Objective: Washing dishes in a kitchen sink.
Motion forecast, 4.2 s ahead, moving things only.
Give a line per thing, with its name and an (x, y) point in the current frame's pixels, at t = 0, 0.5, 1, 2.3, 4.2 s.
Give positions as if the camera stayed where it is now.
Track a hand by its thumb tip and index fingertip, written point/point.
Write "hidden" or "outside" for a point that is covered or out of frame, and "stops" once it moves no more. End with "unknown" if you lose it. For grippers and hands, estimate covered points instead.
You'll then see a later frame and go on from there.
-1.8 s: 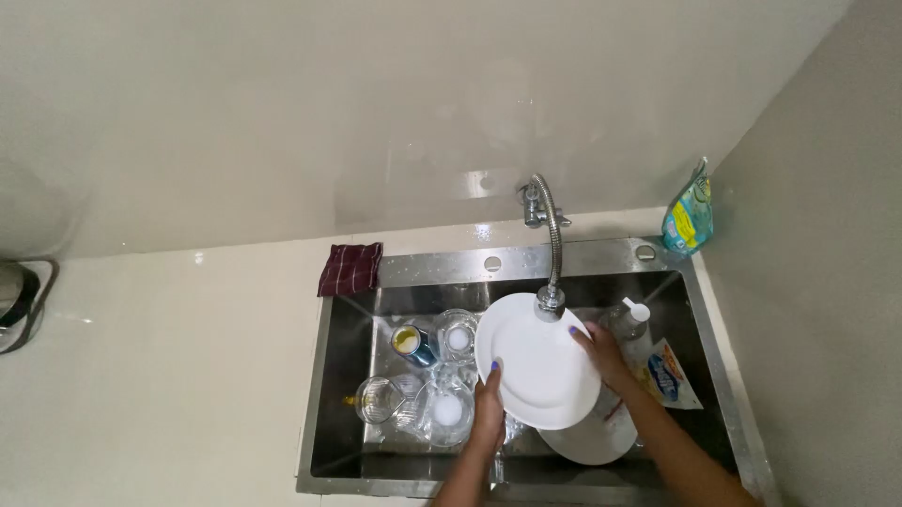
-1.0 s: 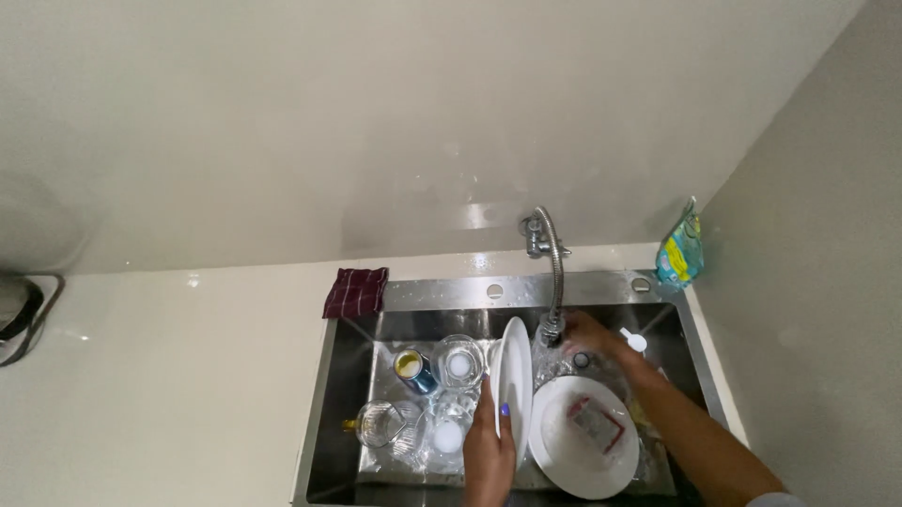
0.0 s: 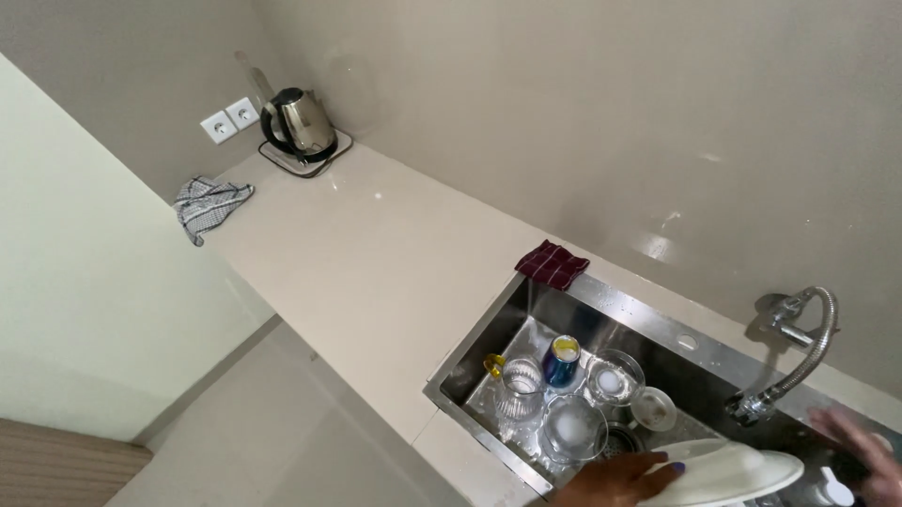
white flat plate: (712, 473) (735, 419) (521, 325) (416, 227) (422, 196)
left hand: (655, 496)/(674, 464) (633, 462)/(645, 420) (479, 348)/(491, 346) (382, 241)/(388, 250) (446, 320)/(453, 316)
right hand: (848, 432)/(844, 401) (715, 443)/(700, 430) (729, 474)/(720, 469) (454, 235)/(458, 235) (544, 391)/(560, 377)

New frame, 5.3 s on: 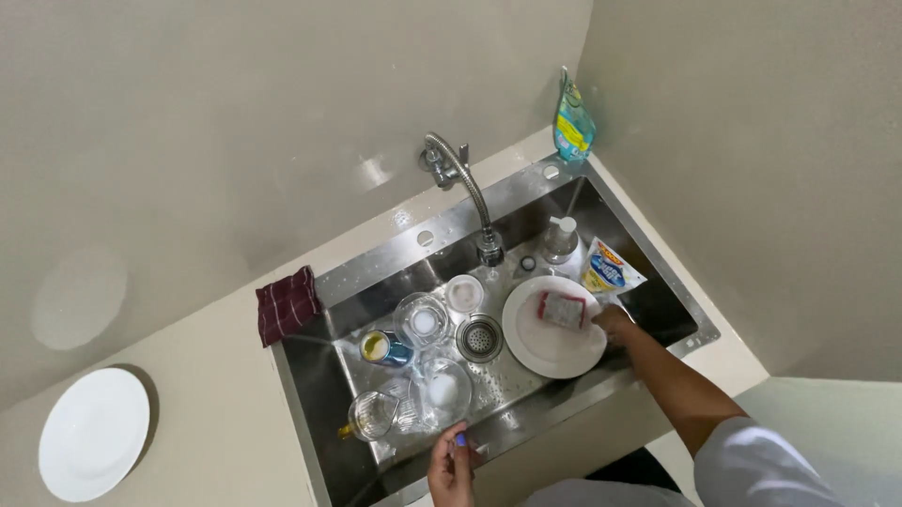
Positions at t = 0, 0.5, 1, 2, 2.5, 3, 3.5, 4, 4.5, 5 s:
white deep plate: (554, 327) (556, 325) (549, 325) (468, 336) (449, 340) (449, 340) (461, 336) (513, 306) (499, 330) (498, 344)
red soapy sponge: (562, 310) (562, 310) (562, 310) (474, 353) (464, 356) (467, 348) (475, 361) (490, 311) (505, 261) (493, 278)
left hand: (457, 442)/(461, 426) (485, 414)/(487, 400) (519, 388)/(511, 376) (434, 360)/(440, 345) (421, 362)/(429, 348) (418, 359)/(425, 345) (411, 347)/(429, 338) (449, 319)/(438, 310) (456, 346)/(469, 336) (455, 350)/(478, 357)
right hand: (589, 321)/(591, 323) (587, 316)/(586, 309) (589, 318)/(585, 311) (486, 371)/(464, 350) (476, 367)/(452, 354) (474, 365)/(451, 351) (495, 401)/(465, 367) (553, 297)/(539, 273) (505, 279)/(502, 259) (490, 301)/(486, 281)

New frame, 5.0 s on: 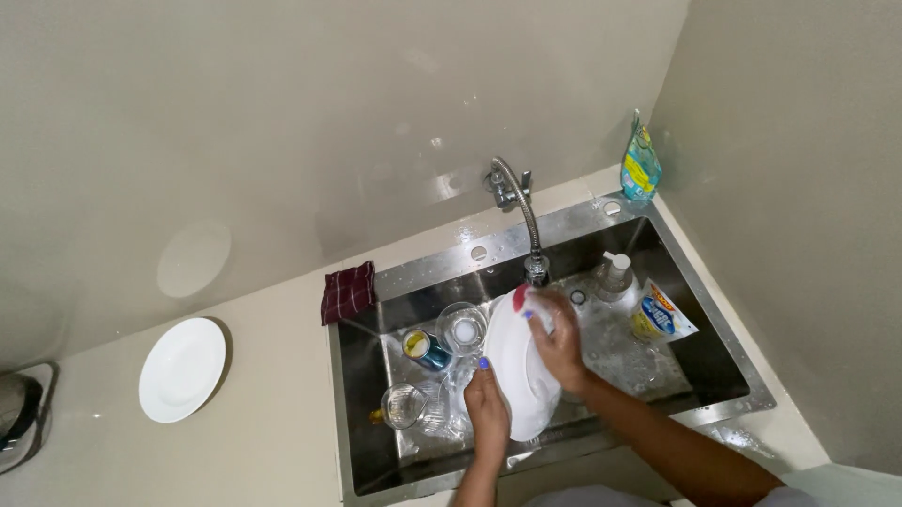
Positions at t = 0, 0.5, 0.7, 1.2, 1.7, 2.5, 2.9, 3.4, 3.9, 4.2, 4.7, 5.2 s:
white deep plate: (521, 365) (472, 348) (475, 340) (464, 338) (501, 345) (494, 348) (467, 338) (498, 358) (497, 363) (508, 347) (518, 334) (523, 334)
red soapy sponge: (528, 300) (530, 336) (472, 368) (460, 380) (440, 333) (574, 343) (494, 379) (456, 330) (579, 336) (596, 327) stops
left hand: (481, 363)/(503, 374) (413, 370)/(432, 356) (421, 371)/(439, 351) (407, 365)/(434, 350) (440, 361)/(460, 366) (423, 361)/(433, 354) (459, 354)/(442, 345) (436, 377)/(454, 362) (451, 376)/(457, 367) (465, 357)/(472, 348) (468, 347)/(485, 341) (463, 350)/(484, 344)
right hand: (522, 321)/(520, 302) (529, 356)/(520, 335) (480, 380)/(468, 367) (478, 385)/(462, 375) (459, 351)/(442, 333) (546, 307)/(538, 318) (494, 379)/(488, 356) (465, 351)/(448, 321) (584, 347)/(572, 331) (574, 292)/(562, 273) (551, 281)/(525, 263) (519, 183)/(514, 166)

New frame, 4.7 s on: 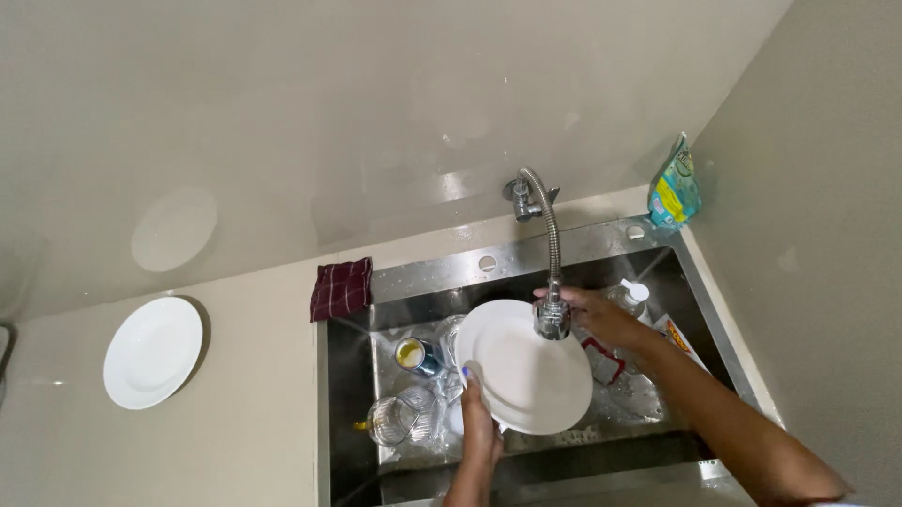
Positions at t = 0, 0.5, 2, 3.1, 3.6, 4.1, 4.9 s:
white deep plate: (523, 366) (530, 368) (553, 368) (537, 337) (532, 365) (529, 367) (557, 381)
left hand: (469, 375)/(486, 367) (464, 379)/(485, 372) (486, 357)/(507, 358) (583, 385)/(562, 351) (485, 367)/(482, 359) (486, 373)/(491, 370) (505, 366)/(515, 370)
right hand: (567, 317)/(541, 293) (546, 207)/(542, 187) (511, 394)/(497, 361) (582, 354)/(574, 352) (579, 351)/(572, 354) (528, 306)/(536, 281) (514, 348)/(520, 314)

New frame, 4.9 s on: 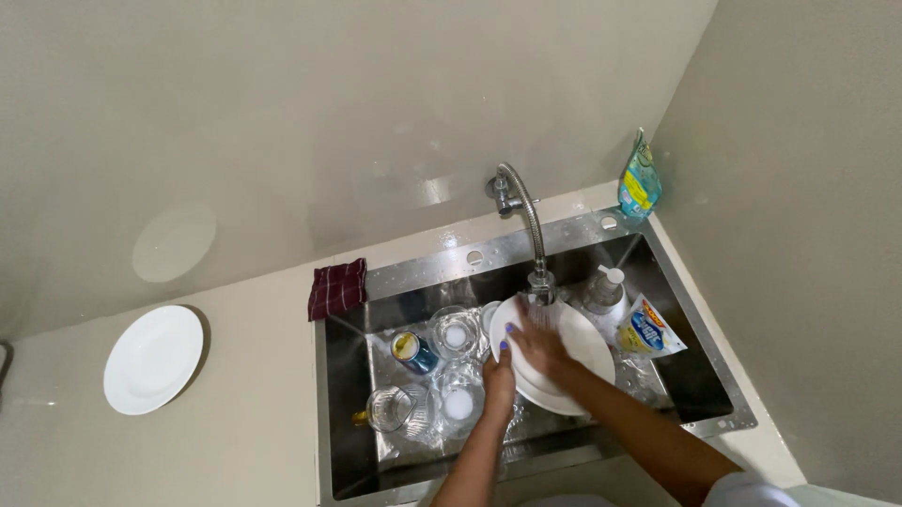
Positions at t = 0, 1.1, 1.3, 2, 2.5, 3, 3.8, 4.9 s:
white deep plate: (552, 355) (568, 357) (577, 351) (522, 359) (560, 347) (565, 327) (558, 344) (540, 350)
chrome faucet with flexible spout: (531, 221) (531, 221) (531, 221) (531, 221) (531, 221) (531, 221) (531, 221) (513, 219)
left hand: (503, 343)/(512, 348) (559, 329)/(542, 316) (539, 328)/(509, 312) (477, 354)/(490, 356) (506, 316)/(509, 322) (580, 360)/(565, 326) (506, 330)/(513, 330) (508, 320)/(503, 314)
right hand: (510, 324)/(515, 294) (593, 324)/(587, 328) (619, 320)/(603, 327) (510, 324)/(510, 299) (594, 310)/(589, 309) (621, 336)/(606, 339) (608, 334)/(596, 337) (531, 261)/(529, 261)

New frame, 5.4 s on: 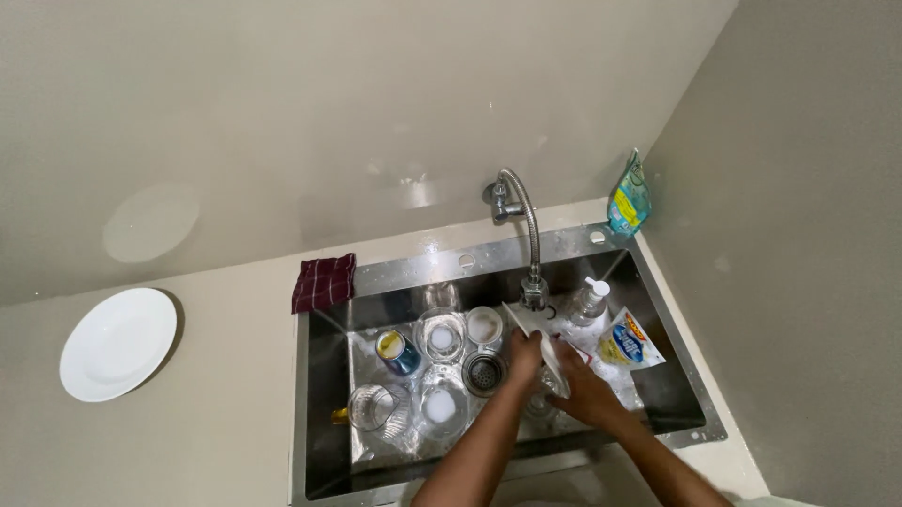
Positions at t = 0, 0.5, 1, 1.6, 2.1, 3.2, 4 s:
white deep plate: (543, 351) (566, 359) (532, 368) (507, 358) (487, 354) (514, 353) (468, 335)
left hand: (538, 331)/(536, 326) (526, 358)/(503, 348) (478, 357)/(487, 361) (462, 348)/(471, 344) (461, 364)/(453, 346) (506, 411)/(492, 380) (403, 393)/(404, 364)
right hand: (549, 393)/(553, 339) (600, 361)/(596, 357) (550, 339)/(569, 319) (519, 338)/(530, 335) (543, 312)/(535, 310) (585, 262)/(583, 241) (492, 344)/(488, 337)

